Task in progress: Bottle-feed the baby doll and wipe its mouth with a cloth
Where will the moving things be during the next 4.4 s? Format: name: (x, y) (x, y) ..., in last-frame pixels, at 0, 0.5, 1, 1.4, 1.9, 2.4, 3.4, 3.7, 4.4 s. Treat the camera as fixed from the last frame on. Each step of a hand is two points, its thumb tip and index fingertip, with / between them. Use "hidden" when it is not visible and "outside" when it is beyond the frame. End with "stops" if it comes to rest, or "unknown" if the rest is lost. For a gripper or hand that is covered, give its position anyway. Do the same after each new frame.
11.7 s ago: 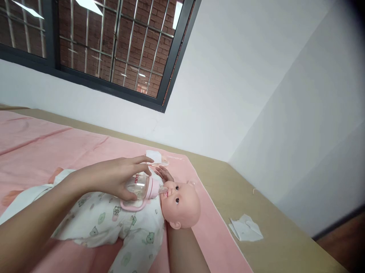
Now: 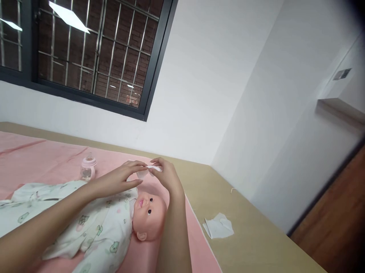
white cloth: (148, 170) (123, 179) (110, 196) (124, 203) (131, 205) (131, 205) (131, 200) (133, 199) (136, 198)
left hand: (142, 180)/(148, 169) (131, 173)/(132, 171) (124, 191)/(113, 196) (132, 203)/(124, 201) (132, 204)/(123, 205) (125, 201)/(120, 201) (130, 194)/(120, 198) (129, 193)/(124, 202) (131, 192)/(134, 201)
right hand: (151, 169)/(150, 162) (135, 168)/(125, 167) (151, 162)/(149, 163) (172, 163)/(170, 162) (181, 185)/(180, 185) (180, 187)/(179, 186) stops

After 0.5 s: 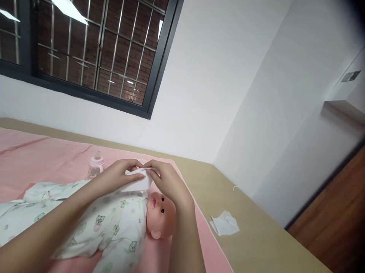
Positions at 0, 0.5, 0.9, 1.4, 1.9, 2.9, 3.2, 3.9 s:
white cloth: (137, 180) (127, 198) (139, 205) (144, 206) (145, 206) (145, 201) (146, 200) (148, 198)
left hand: (145, 174)/(145, 172) (141, 193)/(130, 198) (147, 204)/(138, 202) (146, 205)/(137, 206) (139, 202)/(134, 203) (143, 195)/(134, 199) (141, 193)/(137, 203) (143, 192)/(146, 202)
right hand: (150, 170)/(139, 168) (164, 163)/(161, 164) (181, 163)/(178, 162) (187, 184)/(186, 184) (186, 186)/(185, 185) stops

